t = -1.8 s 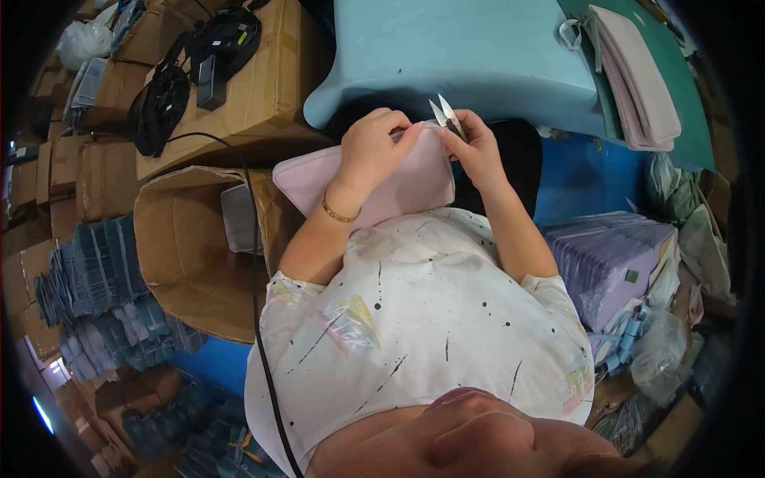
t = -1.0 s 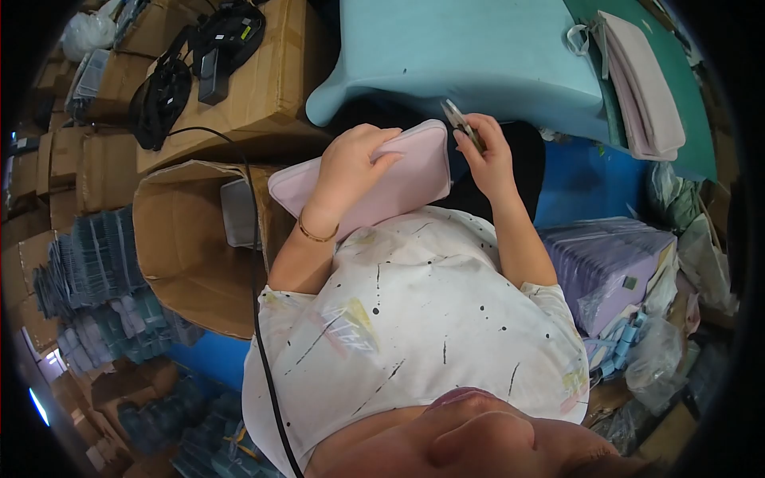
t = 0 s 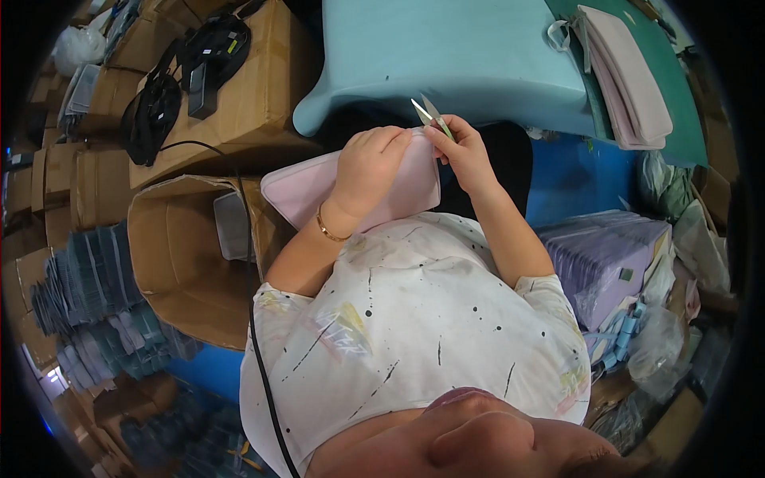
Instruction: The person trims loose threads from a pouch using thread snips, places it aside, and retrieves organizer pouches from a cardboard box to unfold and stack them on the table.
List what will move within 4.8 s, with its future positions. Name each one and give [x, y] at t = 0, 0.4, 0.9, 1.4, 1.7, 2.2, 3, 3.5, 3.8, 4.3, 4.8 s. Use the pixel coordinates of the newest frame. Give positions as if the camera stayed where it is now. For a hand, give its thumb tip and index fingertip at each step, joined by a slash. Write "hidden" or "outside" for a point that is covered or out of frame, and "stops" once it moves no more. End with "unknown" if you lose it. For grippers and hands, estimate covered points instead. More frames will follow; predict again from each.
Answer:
pink zippered pouch: [365, 183] [368, 178] [366, 176] [369, 176] [367, 178] [366, 179] [345, 183] [343, 184] [338, 187] [334, 191] [353, 112]
blue and green thread snips: [435, 119] [433, 116] [439, 134] [430, 152] [432, 151] [441, 154] [443, 129] [433, 142] [452, 137] [486, 127] [466, 10]
left hand: [405, 147]/[408, 136] [393, 141]/[399, 128] [390, 138]/[396, 129] [397, 141]/[400, 133] [396, 142]/[401, 133] [397, 142]/[403, 134] [368, 152]/[354, 134] [396, 151]/[374, 148] [391, 154]/[370, 150] [389, 156]/[371, 148] [302, 86]/[309, 94]
right hand: [428, 129]/[428, 127] [423, 125]/[425, 123] [431, 148]/[441, 130] [428, 164]/[436, 138] [431, 162]/[440, 137] [435, 159]/[445, 139] [426, 143]/[436, 127] [445, 148]/[440, 140] [462, 140]/[460, 136] [465, 125]/[469, 121] [499, 33]/[505, 15]

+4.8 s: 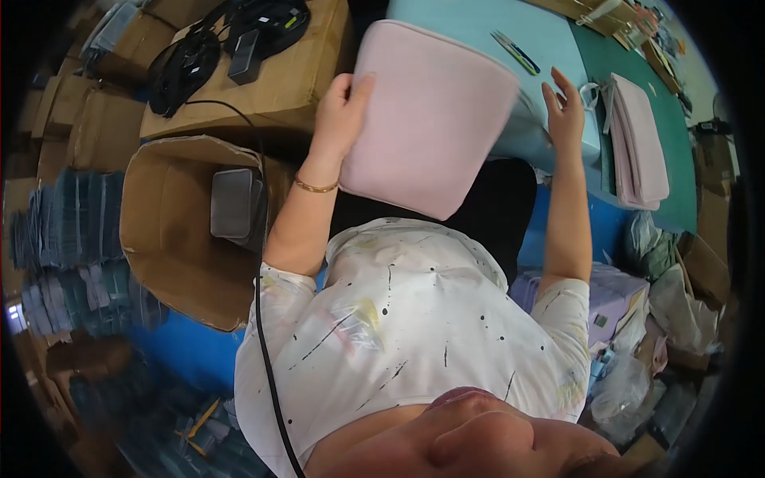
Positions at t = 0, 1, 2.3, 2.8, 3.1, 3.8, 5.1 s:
pink zippered pouch: [424, 117] [439, 118] hidden [646, 136] stops
blue and green thread snips: [516, 53] [516, 53] [516, 53] [516, 53] [516, 53] [535, 52] [630, 78]
left hand: [369, 79]/[369, 89] [393, 181]/[408, 151] [413, 205]/[417, 196] [391, 174]/[391, 172] [398, 164]/[394, 162] [566, 133]/[576, 124] [637, 146]/[638, 112]
right hand: [544, 84]/[553, 69] [516, 194]/[494, 159] unknown

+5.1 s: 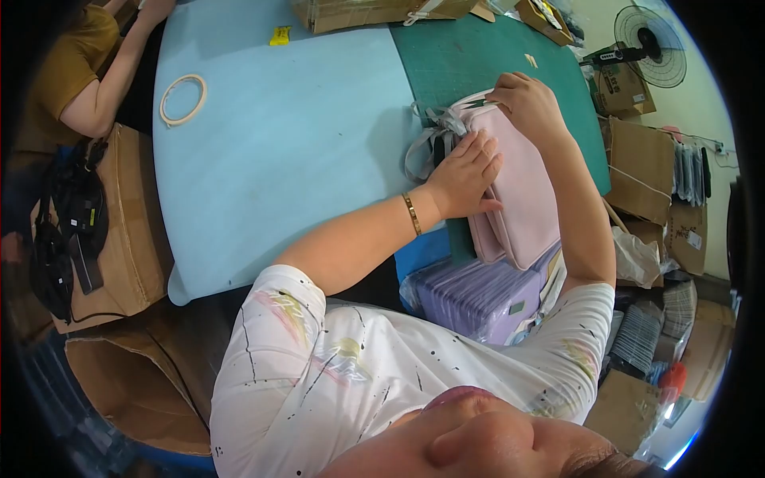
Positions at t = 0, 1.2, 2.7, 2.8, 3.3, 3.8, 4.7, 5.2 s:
blue and green thread snips: [488, 102] [572, 247] [223, 154] [216, 152] hidden hidden hidden hidden
stack of grey organizer pouches: hidden hidden [191, 342] [191, 342] [191, 342] [203, 317] [219, 306] [208, 317]
left hand: [499, 206]/[501, 157] [499, 219]/[513, 179] [200, 432]/[183, 423] [205, 418]/[185, 410] [199, 419]/[198, 405] [190, 335]/[187, 332] [210, 331]/[204, 326] [198, 338]/[194, 337]
right hand: [498, 101]/[492, 100] [564, 244]/[565, 241] [223, 160]/[228, 131] [222, 158]/[225, 129] [167, 237]/[148, 216] [163, 268]/[154, 252] [175, 262]/[174, 249] [177, 259]/[175, 249]

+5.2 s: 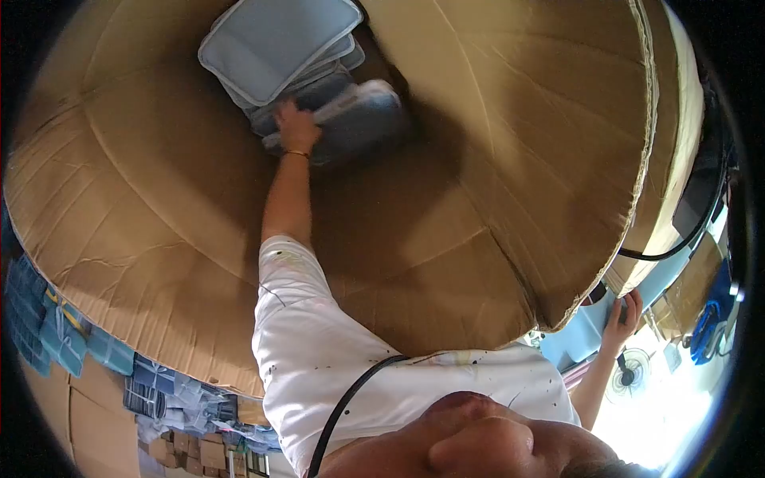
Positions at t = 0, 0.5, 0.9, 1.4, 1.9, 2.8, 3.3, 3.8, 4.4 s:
stack of grey organizer pouches: [349, 122] [363, 130] [364, 141] [166, 88] outside [617, 338] stops
stack of grey organizer pouches: [281, 45] [281, 45] [281, 45] [281, 45] [281, 45] [281, 45] [281, 45] [281, 45] [280, 26]
left hand: [316, 130]/[305, 117] [336, 148]/[333, 128] [335, 165]/[327, 125] [131, 264]/[102, 175] outside unknown
right hand: [621, 301]/[626, 295] [620, 300]/[625, 293] [621, 301]/[625, 293] [634, 325]/[641, 319] outside [610, 371]/[610, 357] [638, 361]/[644, 349] [599, 324]/[608, 308] [596, 315]/[604, 305]

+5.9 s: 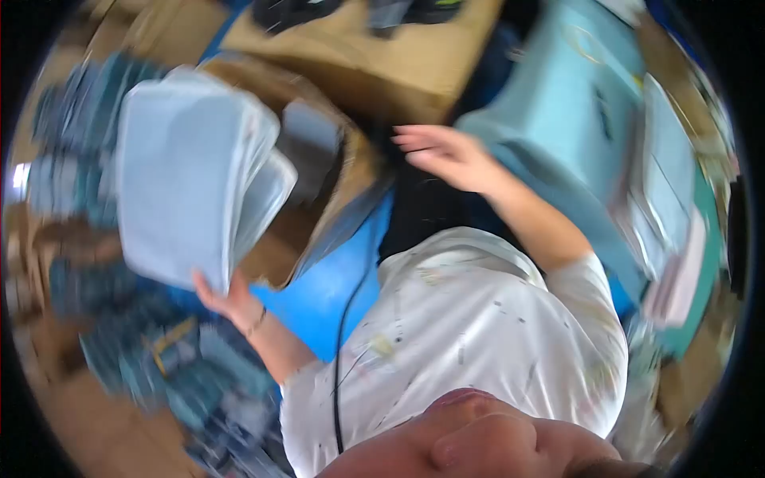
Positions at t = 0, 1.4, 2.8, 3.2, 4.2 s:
stack of grey organizer pouches: [191, 179] [683, 183] hidden hidden hidden
large open cardboard box: [287, 167] [287, 167] [287, 167] [261, 161] [284, 205]
left hand: [194, 271]/[196, 253] [289, 272]/[270, 238] [208, 227]/[194, 235] [192, 201]/[192, 209] [276, 206]/[265, 212]
right hand: [420, 160]/[408, 133] [667, 255]/[658, 232] [273, 84]/[271, 62] [278, 74]/[282, 73] [319, 112]/[332, 108]

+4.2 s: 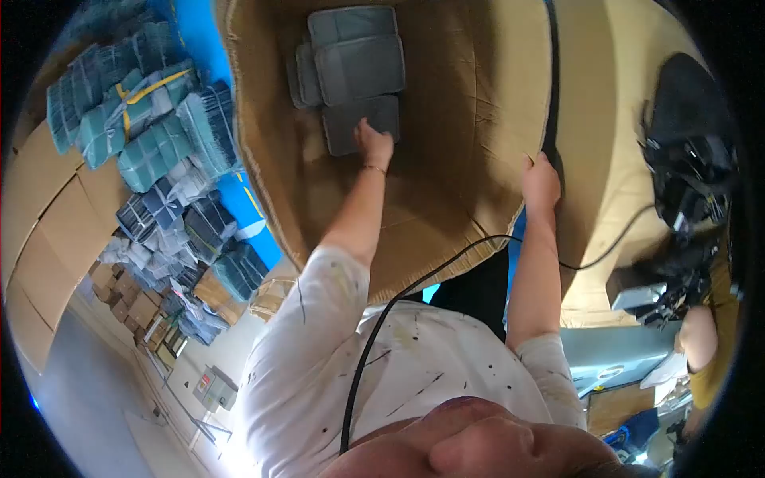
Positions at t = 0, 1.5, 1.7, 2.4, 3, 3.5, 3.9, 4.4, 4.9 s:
thick stack of grey organizer pouches: [356, 74] [346, 81] [342, 80] [353, 80] [353, 81] [359, 74] [378, 82] [351, 45] [207, 40]
large open cardboard box: [388, 125] [358, 138] [359, 136] [356, 135] [361, 126] [362, 113] stops
left hand: [382, 131]/[364, 118] [314, 77]/[307, 72] [308, 77]/[305, 74] [287, 61]/[302, 64] [304, 54]/[316, 55] [332, 69]/[340, 74] [352, 94]/[361, 94] [332, 101]/[346, 86] [208, 131]/[252, 74]
right hand: [525, 155]/[536, 158] [524, 183]/[529, 180] [523, 186]/[530, 178] [525, 180]/[546, 166] [532, 173]/[558, 158] [397, 81]/[401, 86] [377, 69]/[376, 73] [407, 54]/[412, 44] [370, 84]/outside

